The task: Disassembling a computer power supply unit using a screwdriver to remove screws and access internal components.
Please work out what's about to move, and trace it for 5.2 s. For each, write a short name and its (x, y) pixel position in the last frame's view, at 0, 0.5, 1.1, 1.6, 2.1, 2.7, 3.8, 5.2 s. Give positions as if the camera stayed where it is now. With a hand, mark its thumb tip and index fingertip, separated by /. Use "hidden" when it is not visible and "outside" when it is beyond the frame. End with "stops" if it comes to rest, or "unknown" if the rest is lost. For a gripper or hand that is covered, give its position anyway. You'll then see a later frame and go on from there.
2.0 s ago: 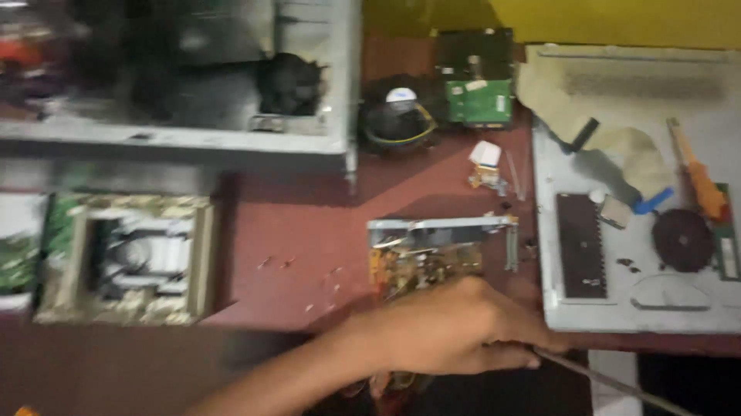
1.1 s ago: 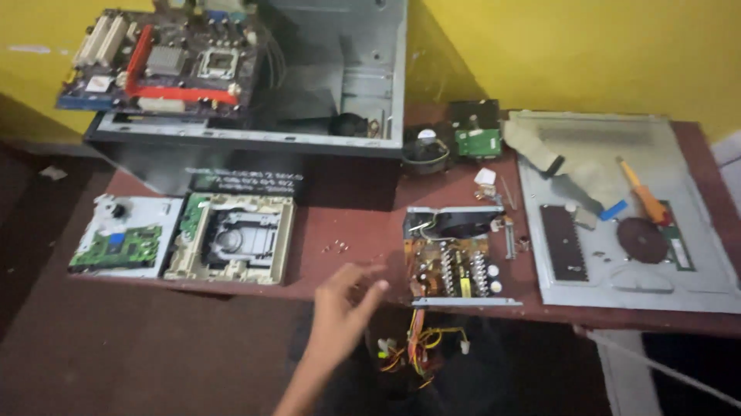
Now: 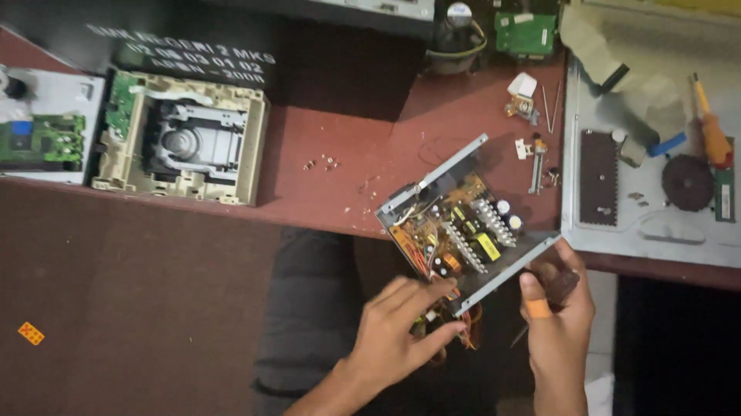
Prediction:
open power supply unit with coloured wires: (463, 229) (453, 223) (448, 214) (451, 215) (456, 216) (462, 207) (458, 216) (454, 212)
long screwdriver with dark red handle: (549, 294) (536, 260) (535, 251) (537, 234) (548, 233) (556, 224) (557, 216) (497, 326)
left hand: (460, 331)/(452, 284) (463, 302)/(462, 288) (460, 298)/(457, 286) (432, 306)/(448, 280) (441, 311)/(459, 291) (463, 312)/(456, 286) (466, 329)/(467, 290) (449, 329)/(517, 289)
right hand: (527, 283)/(557, 242) (518, 238)/(521, 246) (523, 231)/(522, 248) (522, 221)/(522, 241) (532, 220)/(531, 235) (540, 214)/(535, 229) (549, 210)/(553, 202) (461, 307)/(487, 289)

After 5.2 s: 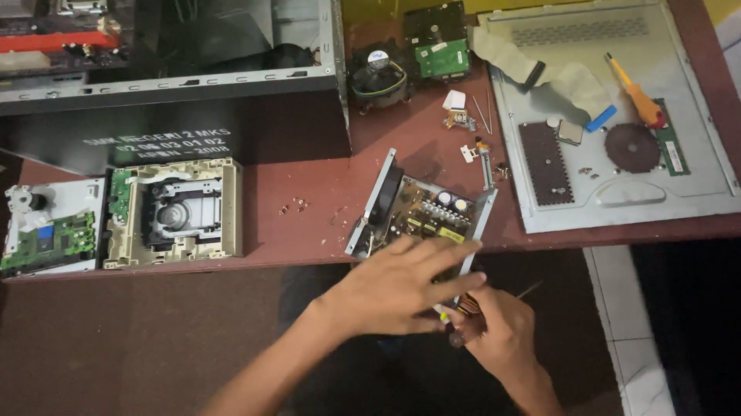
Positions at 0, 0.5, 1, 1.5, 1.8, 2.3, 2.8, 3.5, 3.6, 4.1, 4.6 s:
open power supply unit with coloured wires: (424, 224) (426, 226) (430, 236) (430, 236) (426, 235) (426, 236) (425, 236) (412, 219) (409, 221) (407, 218) (402, 218)
long screwdriver with dark red handle: (486, 319) (489, 317) (495, 321) (495, 321) (490, 308) (478, 327) (490, 327) (484, 317) (491, 313) (496, 315) (501, 303)
left hand: (433, 326)/(478, 272) (461, 309)/(472, 253) (470, 303)/(490, 238) (471, 303)/(489, 235) (466, 303)/(484, 234) (456, 305)/(484, 233) (457, 304)/(485, 231) (467, 264)/(468, 190) (468, 258)/(463, 184) (464, 246)/(459, 172) (441, 312)/(439, 291)
right hand: (451, 310)/(466, 285) (456, 305)/(466, 283) (460, 310)/(468, 292) (457, 302)/(473, 293) (464, 311)/(467, 313) (454, 308)/(471, 298) (454, 311)/(467, 310) (458, 305)/(466, 291) (464, 300)/(465, 297) (466, 299)/(458, 284) (470, 296)/(460, 291)

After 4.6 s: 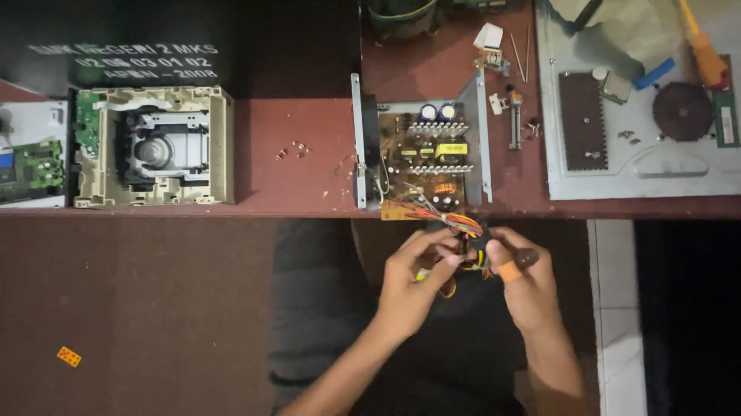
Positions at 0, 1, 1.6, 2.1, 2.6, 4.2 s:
long screwdriver with dark red handle: (523, 259) (522, 280) (516, 289) (504, 292) (514, 289) (513, 304)
left hand: (458, 265)/(458, 242) (470, 247)/(476, 237) (466, 260)/(475, 251) (467, 261)/(465, 254) (463, 257)/(475, 242) (449, 242)/(451, 276)
right hand: (490, 249)/(478, 242) (486, 261)/(498, 234) (474, 279)/(481, 255) (474, 278)/(479, 253) (473, 281)/(488, 258) (520, 321)/(495, 317)

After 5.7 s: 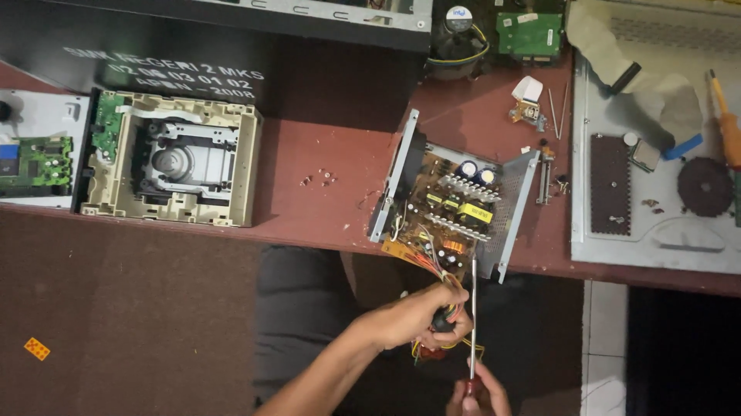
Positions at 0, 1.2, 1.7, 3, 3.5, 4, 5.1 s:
long screwdriver with dark red handle: (474, 341) (469, 333) (463, 328) (460, 327) (490, 310) (498, 308) (507, 315)
left hand: (460, 300)/(441, 332) (461, 299)/(429, 336) (459, 300)/(438, 333) (445, 219)/(467, 181) (451, 236)/(470, 185) (451, 237)/(464, 190) (450, 236)/(451, 214)
right hand: (467, 393)/(475, 363) (467, 386)/(469, 351) (462, 377)/(450, 342) (472, 361)/(439, 355) (490, 352)/(482, 342) (505, 353)/(496, 335) (501, 356)/(534, 341)

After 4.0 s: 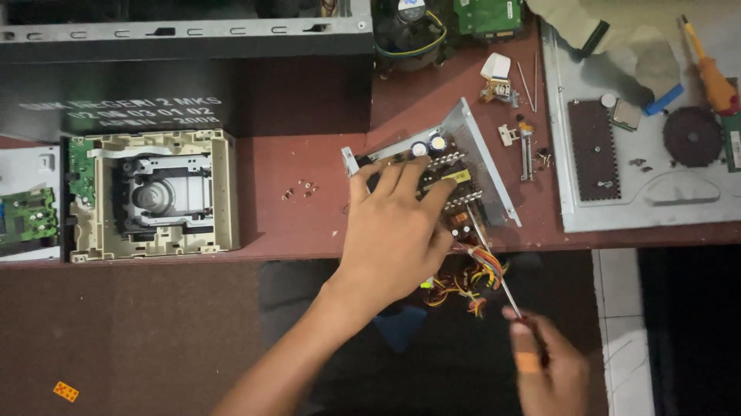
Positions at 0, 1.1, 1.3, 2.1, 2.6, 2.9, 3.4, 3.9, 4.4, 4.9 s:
open power supply unit with coloured wires: (430, 186) (429, 192) (427, 192) (416, 196) (412, 196) (413, 204) (419, 197) (414, 194) stops
long screwdriver with dark red handle: (505, 289) (515, 294) (515, 293) (524, 328) (523, 318) (562, 361) (488, 337) (490, 303) stops
left hand: (439, 228)/(444, 179) (438, 227)/(437, 204) (435, 226)/(436, 201) (449, 224)/(430, 203) (465, 249)/(430, 190) (472, 360)/(462, 352) (438, 245)/(447, 209) (430, 217)/(437, 202) (423, 219)/(430, 201) (429, 215)/(432, 202)
right hand: (518, 333)/(507, 316) (514, 337)/(545, 317) (530, 336)/(525, 326) (545, 387)/(536, 356) (545, 385)/(539, 348) (564, 412)/(557, 401) (498, 379)/(496, 363) (503, 343)/(498, 327) (506, 335)/(496, 322) (505, 345)/(499, 333)

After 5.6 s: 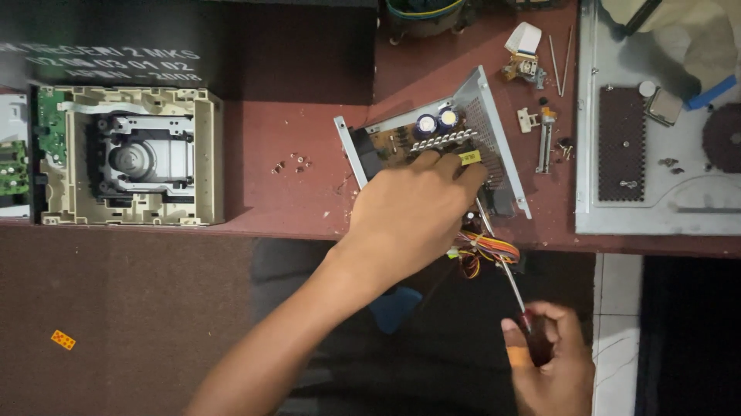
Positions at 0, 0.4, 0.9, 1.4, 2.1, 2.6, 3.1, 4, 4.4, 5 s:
long screwdriver with dark red handle: (512, 284) (508, 289) (511, 291) (511, 288) (486, 347) (488, 294) (487, 293) (491, 290) stops
left hand: (448, 199)/(463, 173) (451, 198)/(465, 173) (456, 184)/(468, 177) (457, 187)/(463, 187) (444, 187)/(456, 179) (434, 187)/(436, 187) stops
right hand: (507, 332)/(528, 315) (501, 336)/(519, 329) (504, 337)/(521, 333) (520, 341)/(522, 319) (492, 379)/(488, 388) (502, 347)/(495, 326) (502, 345)/(487, 323) (506, 341)/(494, 303) (495, 344)/(499, 307) (503, 338)/(501, 331)

